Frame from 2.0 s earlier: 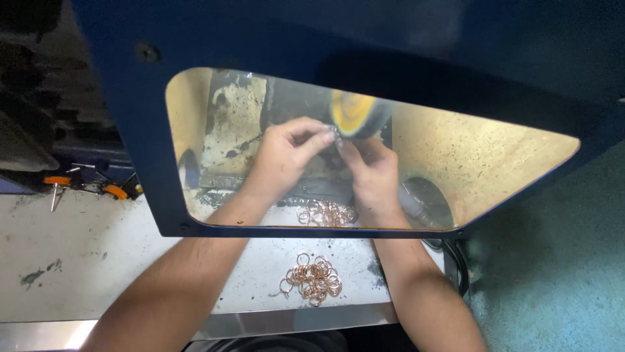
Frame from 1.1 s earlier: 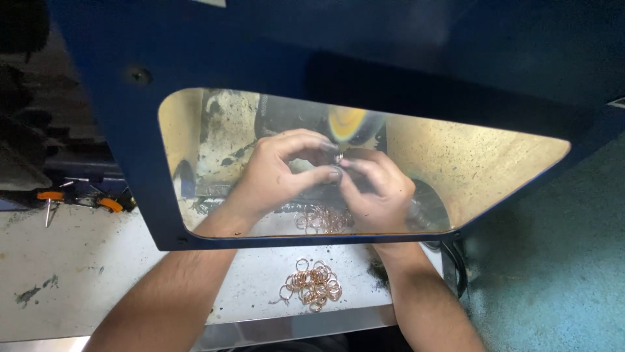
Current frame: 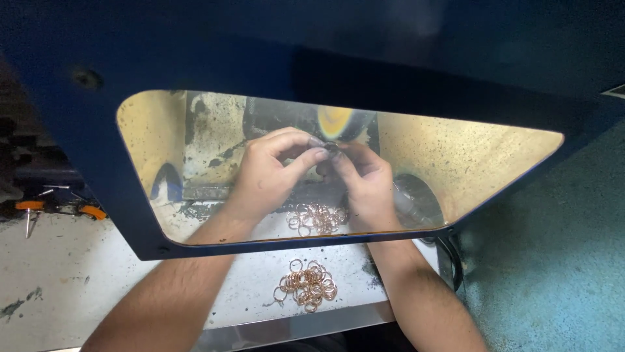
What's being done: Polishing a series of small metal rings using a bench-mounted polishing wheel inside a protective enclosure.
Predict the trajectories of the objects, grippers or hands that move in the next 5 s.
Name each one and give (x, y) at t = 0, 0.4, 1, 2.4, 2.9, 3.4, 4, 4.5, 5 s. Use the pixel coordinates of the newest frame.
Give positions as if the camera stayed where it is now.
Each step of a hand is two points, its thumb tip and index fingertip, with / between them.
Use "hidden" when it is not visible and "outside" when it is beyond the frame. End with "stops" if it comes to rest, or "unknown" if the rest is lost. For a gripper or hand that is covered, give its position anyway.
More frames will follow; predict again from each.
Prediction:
small metal ring: (331, 148) (328, 143) (333, 148) (336, 162) (327, 142) (326, 143) (324, 146) (325, 146) (331, 145)
left hand: (325, 149)/(325, 146) (326, 142)/(328, 139) (322, 142)/(328, 142) (332, 161)/(330, 157) (324, 140)/(324, 138) (324, 143)/(323, 141) (321, 144)/(320, 148) (322, 146)/(321, 150) (329, 149)/(328, 149)
right hand: (328, 153)/(325, 148) (328, 141)/(323, 149) (322, 159)/(323, 155) (337, 165)/(338, 159) (328, 145)/(324, 153) (329, 141)/(323, 139) (325, 139)/(310, 141) (327, 143)/(311, 138) (333, 144)/(318, 138)

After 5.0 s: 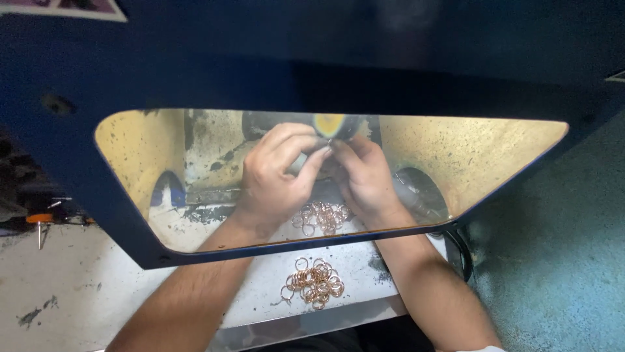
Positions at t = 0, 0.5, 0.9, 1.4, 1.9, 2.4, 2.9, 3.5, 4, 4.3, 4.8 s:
small metal ring: (330, 142) (343, 165) (341, 165) (326, 142) (327, 141) (343, 166) (335, 155) (324, 138) (329, 143) (321, 142) (324, 135)
left hand: (328, 147)/(326, 147) (339, 169)/(337, 171) (336, 168)/(335, 166) (319, 138)/(321, 136) (321, 139)/(320, 138) (333, 165)/(333, 162) (327, 156)/(329, 153) (325, 142)/(328, 143) (327, 145)/(327, 143) (319, 142)/(316, 138) (329, 142)/(328, 138)
right hand: (333, 141)/(317, 135) (346, 160)/(341, 159) (345, 160)/(343, 160) (330, 142)/(323, 146) (328, 142)/(323, 150) (339, 165)/(340, 159) (340, 155)/(338, 153) (332, 142)/(326, 148) (331, 147)/(325, 147) (324, 150)/(322, 150) (327, 135)/(319, 137)

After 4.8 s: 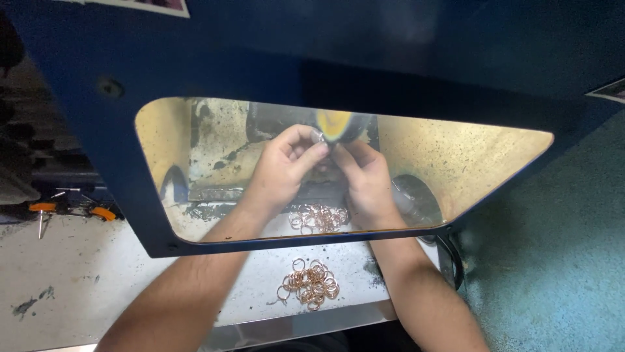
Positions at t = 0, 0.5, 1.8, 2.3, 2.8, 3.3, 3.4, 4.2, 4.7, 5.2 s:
small metal ring: (325, 140) (331, 144) (330, 145) (329, 141) (327, 153) (333, 144) (326, 141) (327, 141) (332, 148) (328, 154)
left hand: (330, 147)/(329, 144) (329, 144)/(334, 143) (332, 144)/(331, 148) (333, 148)/(332, 152) (328, 156)/(323, 148) (331, 143)/(334, 143) (328, 142)/(330, 140) (327, 142)/(332, 144) (328, 146)/(327, 143) (326, 156)/(323, 160)
right hand: (328, 140)/(320, 142) (328, 149)/(321, 144) (333, 146)/(327, 150) (332, 140)/(328, 144) (326, 158)/(329, 158) (328, 143)/(327, 145) (326, 141)/(323, 143) (327, 145)/(325, 147) (334, 150)/(328, 151) (333, 154)/(332, 148)

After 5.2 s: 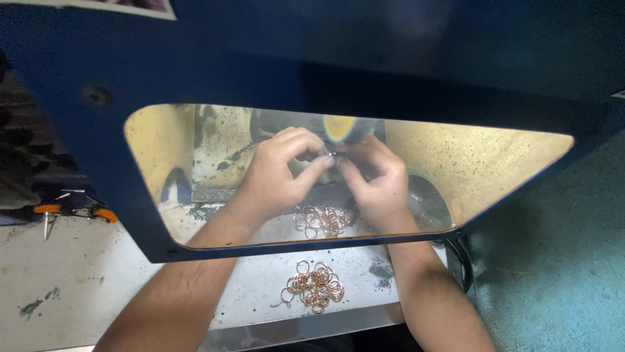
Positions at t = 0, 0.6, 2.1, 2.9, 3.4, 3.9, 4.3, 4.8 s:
small metal ring: (332, 154) (334, 153) (313, 152) (299, 130) (305, 137) (329, 156) (334, 158) (334, 159)
green polishing compound bar: hidden hidden (323, 165) (346, 158) (319, 164) hidden hidden hidden
left hand: (330, 156)/(327, 160) (332, 157)/(329, 155) (312, 151)/(316, 141) (298, 135)/(296, 123) (305, 140)/(302, 131) (323, 153)/(321, 146) (327, 158)/(331, 149) (329, 153)/(332, 147)
right hand: (337, 154)/(335, 148) (341, 154)/(339, 150) (327, 175)/(322, 151) (335, 160)/(351, 146) (303, 175)/(312, 154) (331, 157)/(336, 152) (338, 155)/(337, 148) (334, 166)/(337, 159)

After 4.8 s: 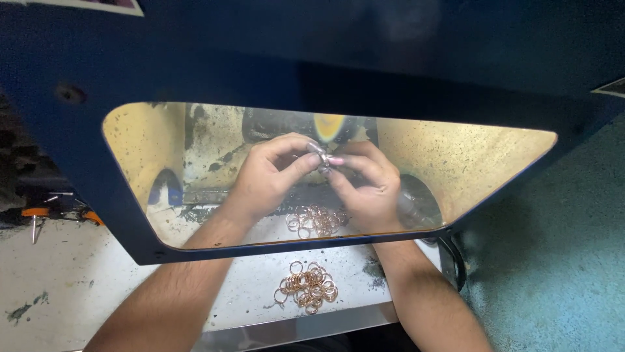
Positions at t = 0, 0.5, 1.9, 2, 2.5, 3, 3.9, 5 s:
small metal ring: (325, 159) (330, 148) (334, 148) (334, 148) (331, 151) (337, 149) (330, 151) (328, 149)
right hand: (325, 166)/(328, 159) (329, 150)/(328, 146) (337, 150)/(339, 149) (335, 150)/(337, 148) (331, 154)/(334, 150) (336, 152)/(339, 149) (335, 151)/(337, 149) (331, 151)/(335, 147)

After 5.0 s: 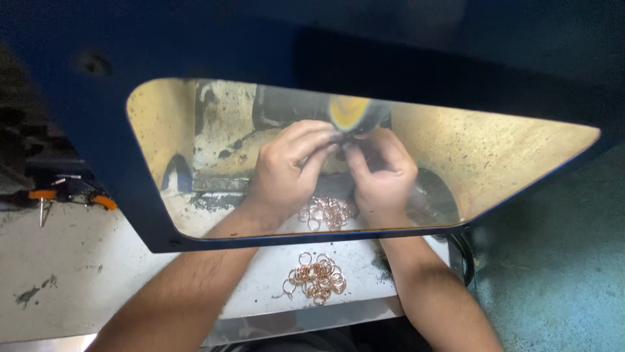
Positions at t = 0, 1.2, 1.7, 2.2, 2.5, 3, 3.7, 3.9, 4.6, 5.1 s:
small metal ring: (344, 139) (350, 142) (354, 141) (347, 140) (355, 141) (353, 142) (351, 143) (349, 141) (362, 155) (345, 138)
left hand: (338, 142)/(345, 139) (339, 144)/(348, 142) (341, 146)/(348, 145) (340, 143)/(344, 143) (341, 147)/(349, 147) (342, 148)/(349, 147) (341, 148)/(347, 148) (340, 145)/(347, 145) (351, 162)/(348, 154) (340, 137)/(343, 137)
right hand: (346, 141)/(350, 137) (348, 144)/(353, 139) (353, 144)/(357, 141) (348, 139)/(352, 139) (355, 143)/(358, 139) (353, 145)/(358, 142) (350, 145)/(356, 142) (350, 139)/(354, 139) (362, 158)/(366, 156) (349, 138)/(342, 142)

